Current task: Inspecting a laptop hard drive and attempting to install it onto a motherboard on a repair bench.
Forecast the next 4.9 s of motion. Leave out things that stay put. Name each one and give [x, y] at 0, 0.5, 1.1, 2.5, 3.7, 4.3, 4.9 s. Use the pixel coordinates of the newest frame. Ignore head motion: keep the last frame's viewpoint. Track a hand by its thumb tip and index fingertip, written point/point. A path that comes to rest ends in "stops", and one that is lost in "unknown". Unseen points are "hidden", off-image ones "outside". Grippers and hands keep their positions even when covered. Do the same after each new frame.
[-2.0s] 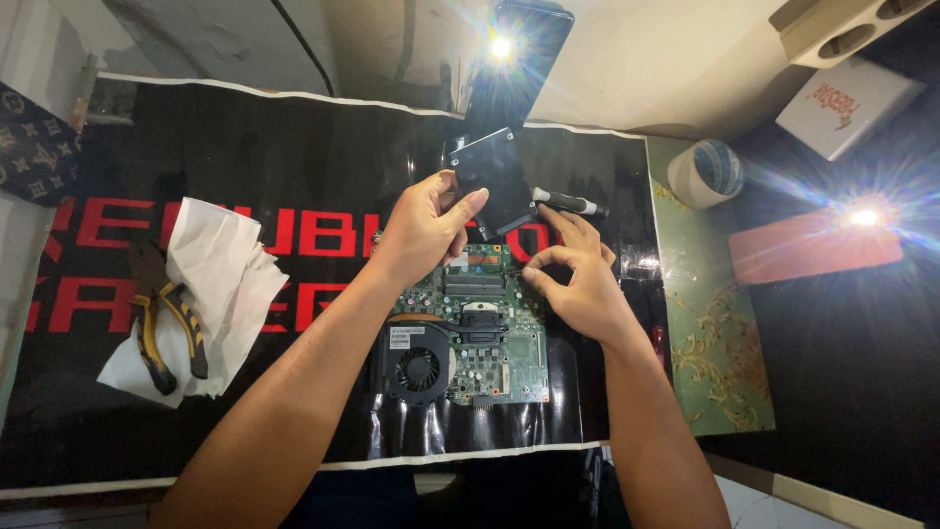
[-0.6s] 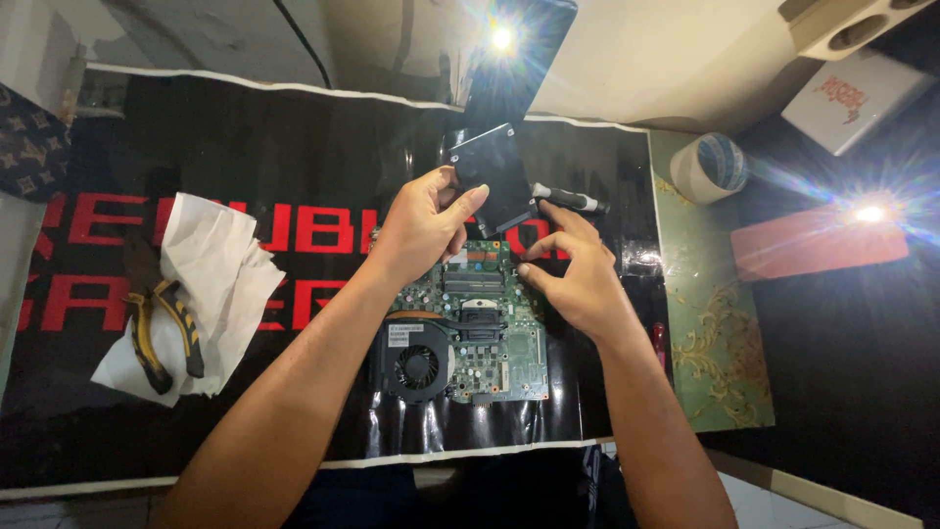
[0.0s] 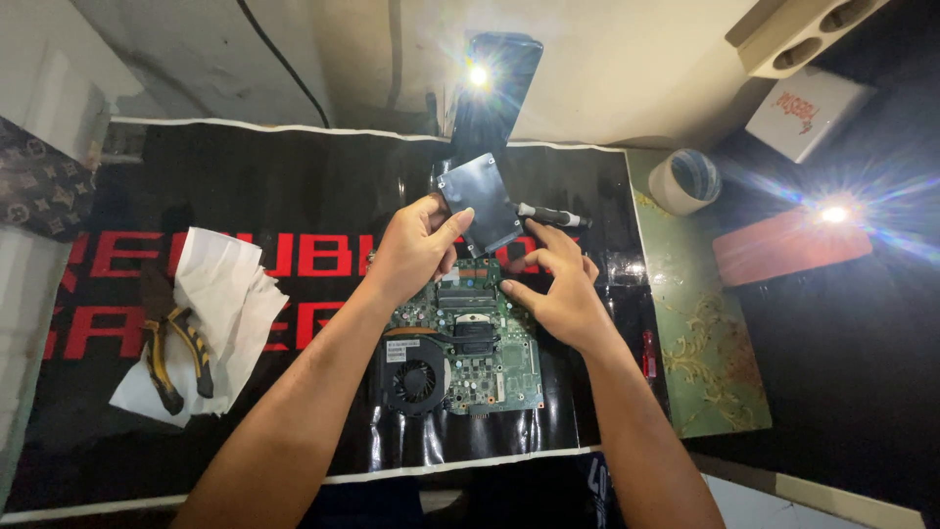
laptop hard drive: [480, 203] [495, 215] [551, 203] [563, 231] [553, 221] [496, 220] [478, 221]
left hand: [471, 208]/[477, 214] [480, 221]/[489, 222] [492, 245]/[493, 239] [486, 265]/[489, 266] [476, 231]/[478, 216] [490, 242]/[490, 230] [494, 252]/[479, 229]
right hand: [500, 288]/[516, 273] [525, 238]/[530, 207] [548, 237]/[565, 213] [578, 237]/[592, 207] [565, 251]/[592, 197] [537, 244]/[553, 204] [489, 271]/[541, 207]

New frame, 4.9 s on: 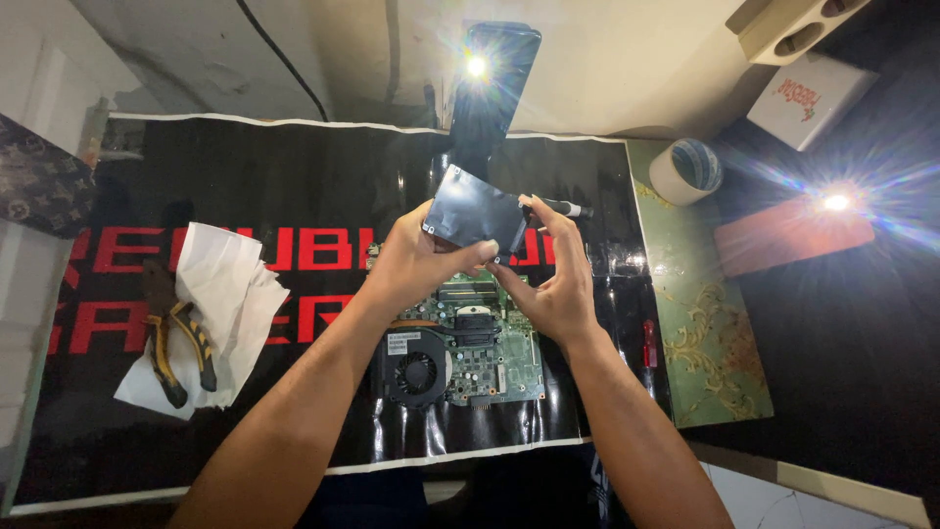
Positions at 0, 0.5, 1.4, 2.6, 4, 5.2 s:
laptop hard drive: [476, 215] [465, 204] [486, 234] [477, 251] [477, 202] [468, 215]
left hand: [492, 245]/[477, 223] [464, 217]/[462, 221] [464, 249]/[471, 227] [468, 292]/[470, 224] [456, 214]/[448, 207] [441, 216]/[437, 205]
right hand: [488, 264]/[539, 200] [534, 252]/[532, 236] [545, 242]/[538, 224] [493, 289]/[514, 214] [538, 234]/[535, 202] [579, 219]/[580, 208]

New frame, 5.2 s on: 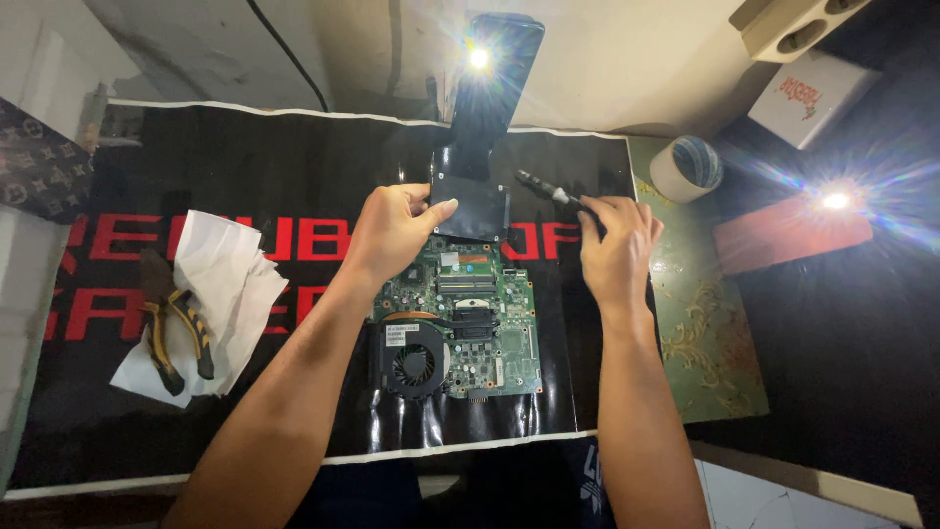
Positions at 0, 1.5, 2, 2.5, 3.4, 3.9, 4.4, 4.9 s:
laptop hard drive: [468, 209] [567, 206] [512, 241] [487, 246] [478, 247] [473, 250] [482, 229] [521, 209]
left hand: [442, 210]/[438, 198] [460, 216]/[464, 201] [477, 232]/[479, 211] [486, 279]/[479, 225] [458, 284]/[463, 210] [455, 292]/[460, 211] [461, 254]/[465, 197] [413, 183]/[417, 162]
right hand: [579, 214]/[580, 203] [559, 229]/[572, 213] [522, 253]/[516, 242] [503, 257]/[492, 250] [504, 291]/[519, 204] [509, 292]/[513, 212] [513, 263]/[520, 205] [560, 212]/[551, 224]

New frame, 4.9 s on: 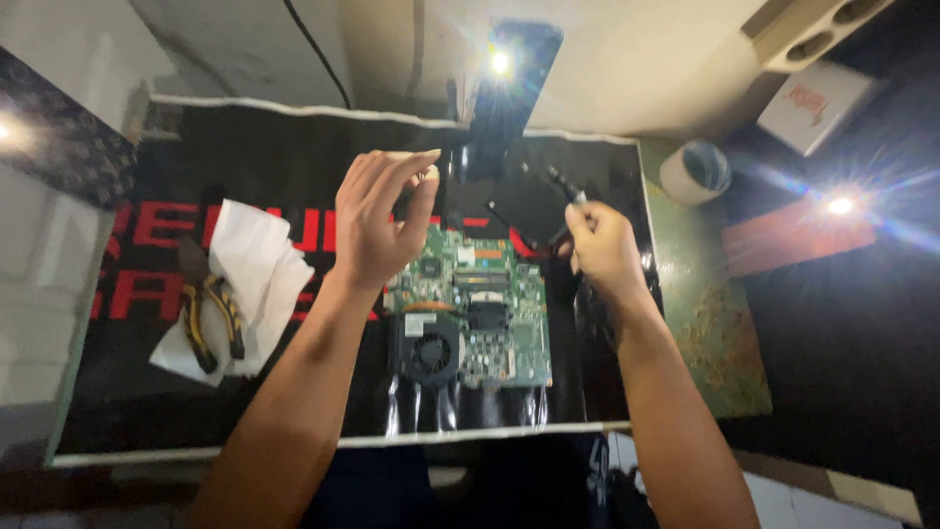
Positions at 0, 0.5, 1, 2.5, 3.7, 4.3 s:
left hand: [433, 184]/[439, 164] [400, 270]/[409, 233] [437, 241]/[440, 220] [453, 226]/[456, 233] [428, 246]/[421, 250] [437, 276]/[434, 255]
right hand: [568, 215]/[559, 226] [557, 245]/[564, 250] [556, 349]/[559, 354] [478, 405]/[485, 372] stops

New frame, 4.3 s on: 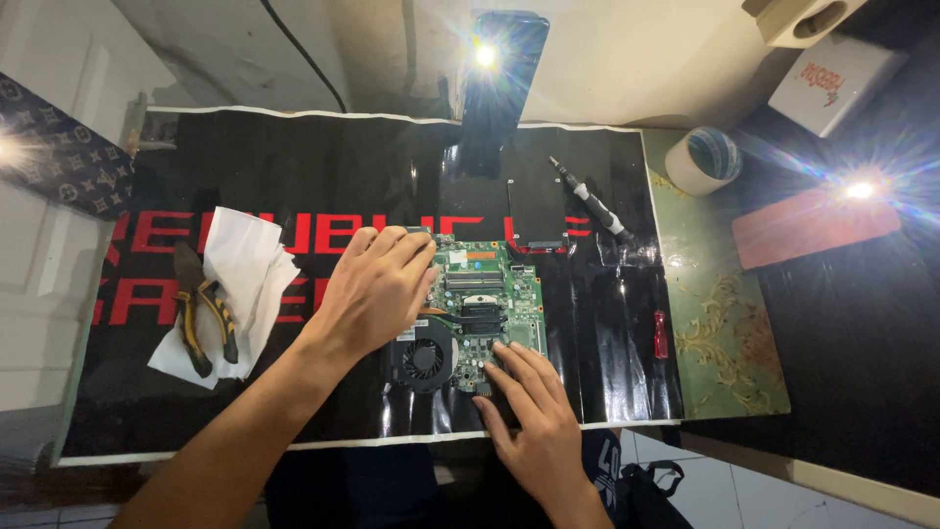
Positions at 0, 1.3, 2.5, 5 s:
left hand: [435, 269]/[432, 248] [444, 277]/[444, 243] [428, 241]/[433, 242] [345, 224]/[371, 240]

